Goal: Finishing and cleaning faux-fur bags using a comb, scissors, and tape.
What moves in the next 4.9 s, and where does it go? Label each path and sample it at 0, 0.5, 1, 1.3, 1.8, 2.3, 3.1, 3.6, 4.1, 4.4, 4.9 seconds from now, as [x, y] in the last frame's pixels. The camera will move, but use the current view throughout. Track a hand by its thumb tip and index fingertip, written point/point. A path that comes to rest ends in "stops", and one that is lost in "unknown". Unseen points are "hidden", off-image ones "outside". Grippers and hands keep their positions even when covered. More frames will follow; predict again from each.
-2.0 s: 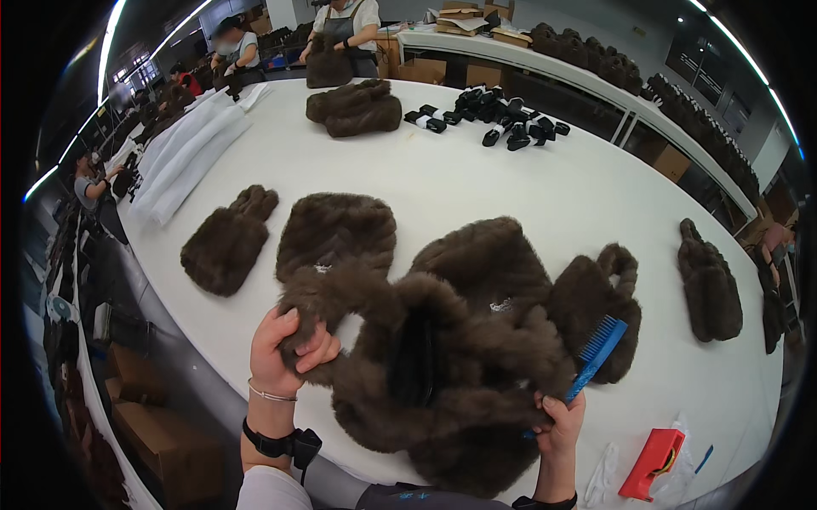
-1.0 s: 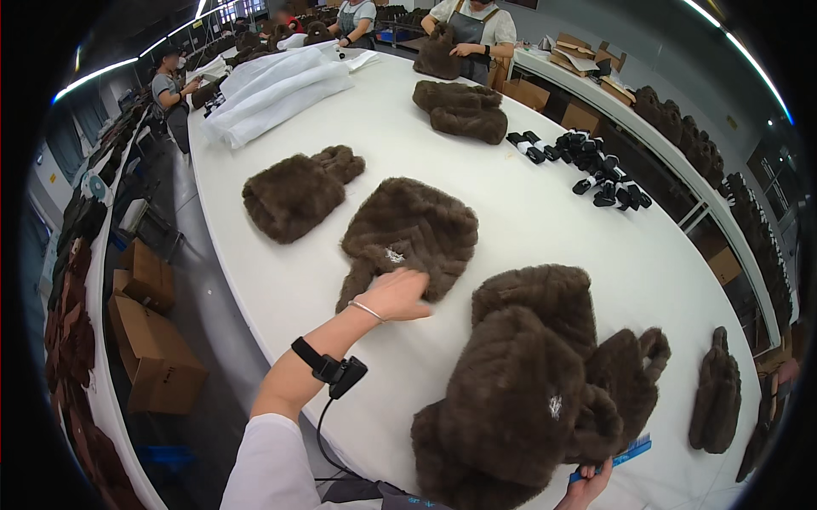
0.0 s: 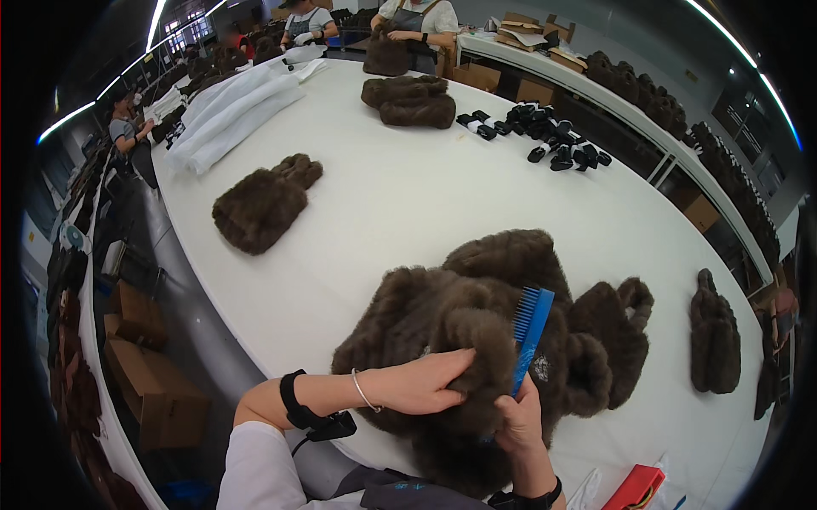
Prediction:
brown faux-fur bag: [421, 338] [429, 351] [439, 351] [448, 263] [513, 294] stops
brown faux-fur bag: [259, 209] [259, 209] [259, 209] [259, 209] [251, 204] [278, 208] [328, 272] [402, 390] [430, 431] [429, 430] [394, 447]
blue wide-tooth comb: [525, 353] [568, 371] [570, 370] [601, 352] [611, 367] [617, 377] [561, 446] stops
left hand: [475, 399]/[474, 371] [339, 269]/[356, 251] [385, 249]/[399, 242] [631, 267]/[614, 229] [317, 210]/[299, 194] [295, 259]/[279, 239] [353, 290]/[355, 270] [367, 387]/[382, 360] [380, 402]/[384, 403] [367, 424]/[364, 427] [348, 491]/[336, 485]
right hand: [489, 388]/[506, 374] [565, 387]/[553, 380] [570, 384]/[556, 379] [594, 387]/[584, 371] [595, 409]/[589, 408] [591, 409]/[580, 399] [542, 464]/[558, 458] [451, 437]/[448, 414] [504, 417]/[497, 418] [524, 423]/[517, 422] [471, 509]/[461, 499]

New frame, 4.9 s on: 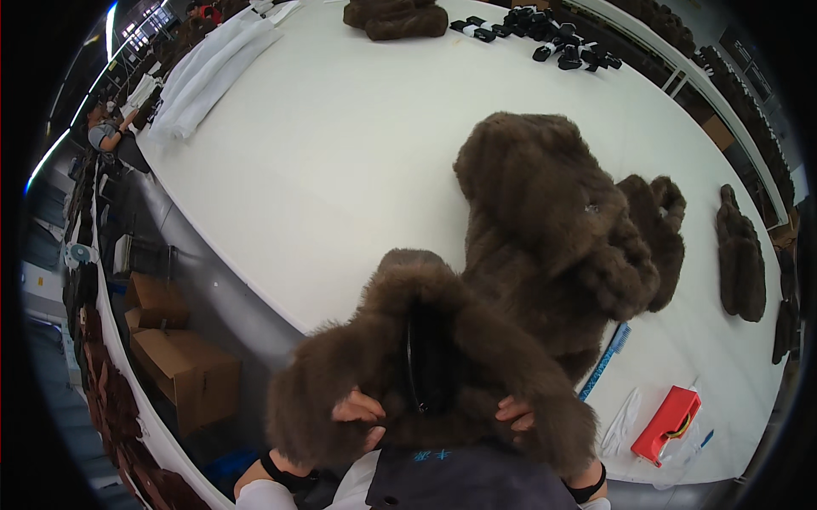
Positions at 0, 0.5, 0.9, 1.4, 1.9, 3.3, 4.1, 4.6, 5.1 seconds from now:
brown faux-fur bag: [539, 189] [539, 189] [539, 189] [539, 189] [539, 189] [539, 189] [531, 175] [521, 189] [466, 192]
brown faux-fur bag: [428, 363] [291, 249] [271, 111] stops
blue wide-tooth comb: [604, 361] [604, 361] [604, 361] [604, 361] [604, 361] [642, 372] [659, 379] stops
white glove: [622, 422] [622, 422] [622, 422] [627, 401] [675, 344] stops
small clear plastic film pieces: hidden hidden hidden hidden hidden hidden [627, 408] [602, 390] [602, 389]
left hand: [382, 427]/[367, 421] [244, 192]/[241, 174] [470, 180]/[483, 141] [566, 277]/[588, 238] [555, 275]/[574, 239] [617, 372]/[628, 346] [623, 263]/[636, 237] [569, 192]/[567, 186] [562, 174]/[550, 183]
right hand: [521, 432]/[510, 421] [531, 363]/[534, 348] [591, 387]/[599, 379] [617, 411]/[622, 412] [681, 444]/[682, 442] [663, 433]/[660, 433] [640, 413]/[641, 413] [624, 392]/[624, 396] [629, 387]/[628, 385]

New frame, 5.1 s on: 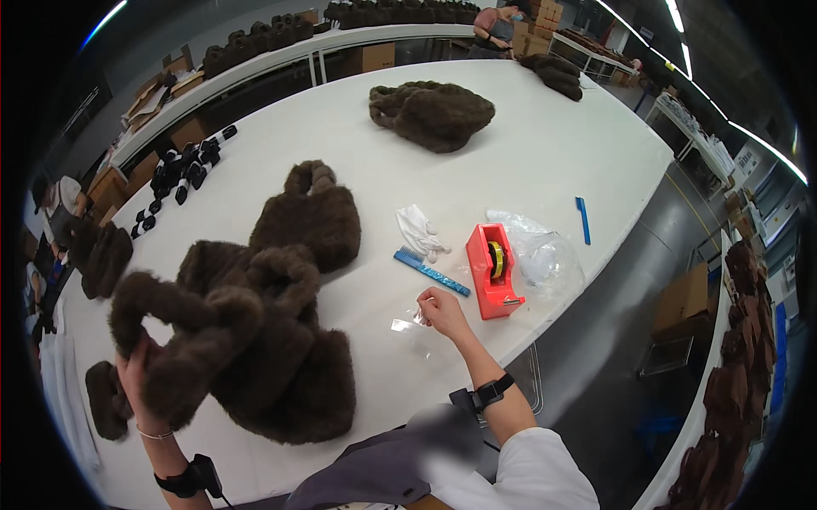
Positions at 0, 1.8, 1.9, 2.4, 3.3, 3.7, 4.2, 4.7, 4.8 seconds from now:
brown faux-fur bag: [189, 351] [261, 352] [260, 355] [274, 400] [275, 383] [276, 396] [285, 404] [266, 454] [273, 446]
left hand: [141, 331]/[145, 337] [251, 329]/[253, 349] [169, 338]/[183, 363] [200, 428]/[171, 402] [268, 376]/[272, 370] [255, 377]/[269, 364] [306, 436]/[308, 428] [243, 455]/[242, 454] [254, 447]/[257, 447]
right hand: [420, 304]/[420, 304] [325, 360]/[325, 356] [299, 381]/[299, 375] [296, 426]/[294, 421] [299, 458]/[294, 458] [305, 490]/[300, 488] [258, 496]/[250, 500] [265, 432]/[259, 430] [275, 416]/[269, 417]

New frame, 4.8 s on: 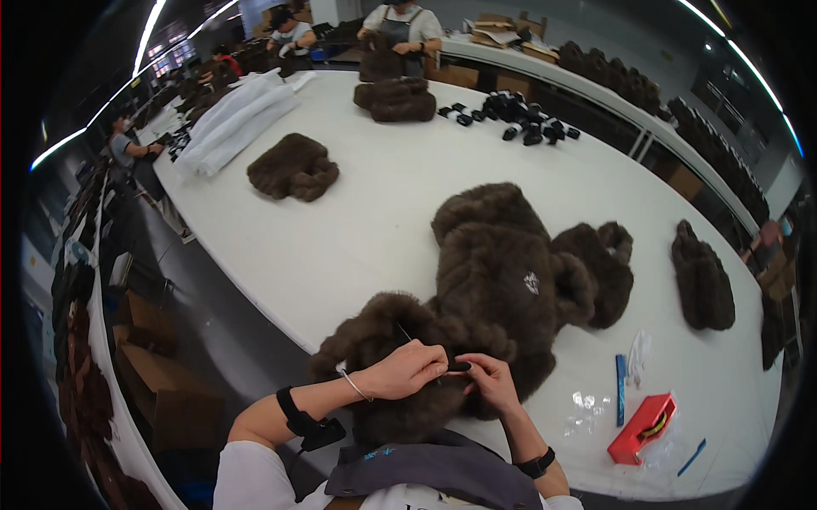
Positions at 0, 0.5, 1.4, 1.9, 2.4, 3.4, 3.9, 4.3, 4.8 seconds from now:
brown faux-fur bag: [402, 363] [444, 359] [436, 348] [435, 348] [436, 348] [447, 346] [480, 357] [505, 365] [515, 367]
strip of clear tape: hidden hidden hidden hidden hidden hidden hidden [636, 460] [619, 474]
left hand: [445, 371]/[441, 371] [480, 376]/[473, 381] [485, 375]/[475, 378] [487, 374]/[479, 379] [486, 383]/[483, 379] [480, 378]/[472, 391] [505, 383]/[497, 392] [518, 386]/[508, 394] [527, 387]/[518, 396]
right hand: [467, 365]/[458, 358] [516, 379]/[511, 380] [518, 381]/[513, 387] [520, 381]/[511, 385] [494, 378]/[494, 372] [493, 385]/[484, 381] [625, 443]/[628, 440] [630, 460]/[627, 462] [617, 474]/[614, 478]

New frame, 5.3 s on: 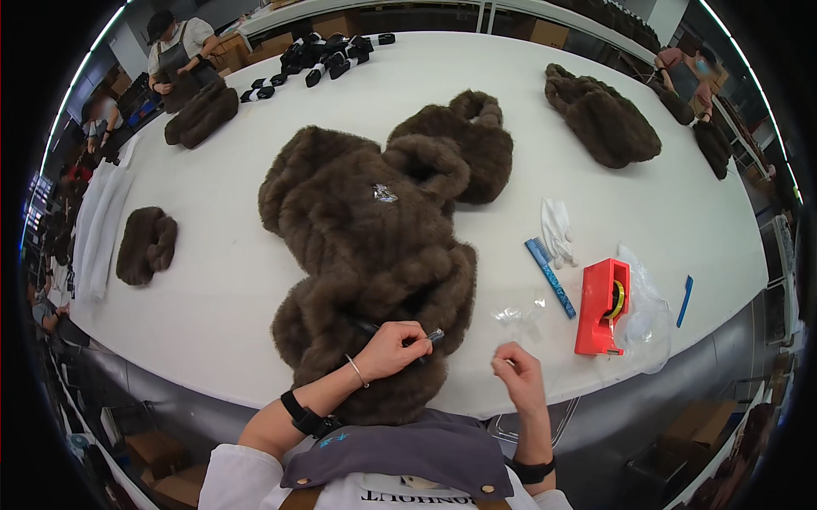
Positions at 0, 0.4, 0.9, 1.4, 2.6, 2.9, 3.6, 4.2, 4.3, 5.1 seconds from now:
brown faux-fur bag: [364, 214] [364, 214] [364, 214] [364, 214] [364, 214] [365, 218] [368, 291] [370, 288] [366, 297] [352, 282]
brown faux-fur bag: [368, 338] [365, 333] [364, 332] [361, 333] [179, 279] [184, 256] stops
strip of clear tape: [498, 361] [439, 340] [433, 342] [419, 351] hidden hidden hidden hidden hidden hidden
left hand: [428, 346]/[425, 353] [430, 352]/[425, 354] [425, 354]/[423, 363] [418, 345]/[419, 359] [161, 252]/[162, 242] [393, 230]/[387, 203] [290, 288]/[316, 304] [405, 337]/[422, 317] [369, 312]/[381, 291] [378, 268]/[377, 261]
right hand: [496, 362]/[498, 362] [439, 347]/[446, 354] [435, 342]/[435, 336] [433, 353]/[426, 341] [433, 263]/[448, 230] [389, 264]/[389, 237] [397, 362]/[391, 347] [382, 358]/[372, 346] [388, 358]/[378, 342] [371, 360]/[372, 352]

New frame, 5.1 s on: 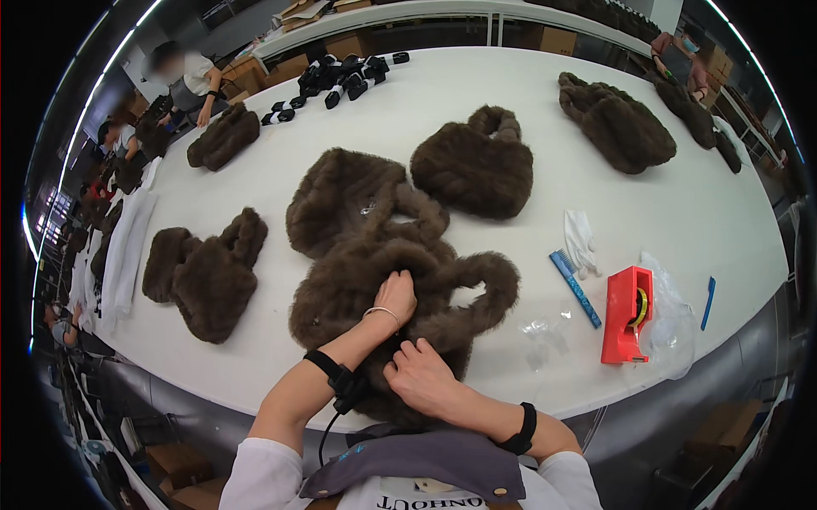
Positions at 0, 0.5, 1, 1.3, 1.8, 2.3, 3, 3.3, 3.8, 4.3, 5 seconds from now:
brown faux-fur bag: [380, 300] [382, 313] [328, 288] [361, 296] [427, 317] [414, 319] [413, 321] [413, 321] [407, 320] [404, 320] [392, 323]
small clear plastic sleeve: hidden hidden hidden [545, 359] [559, 350] [468, 349] [460, 371] [453, 370] [438, 374] hidden hidden
left hand: [405, 288]/[404, 281] [401, 278]/[396, 275] [306, 278]/[327, 272] [355, 372]/[349, 371] [437, 385]/[449, 384] [441, 384]/[441, 381] [447, 378]/[444, 374] [444, 381]/[444, 371] [427, 371]/[426, 372] [417, 376]/[423, 371] [415, 377]/[414, 380]
right hand: [402, 379]/[402, 372] [402, 387]/[404, 381] [537, 351]/[538, 346] [540, 367]/[545, 364] [557, 355]/[560, 357] [472, 358]/[472, 349] [471, 373]/[469, 369] [458, 376]/[458, 368] [440, 380]/[443, 370] [432, 377]/[432, 369] [436, 380]/[426, 377]

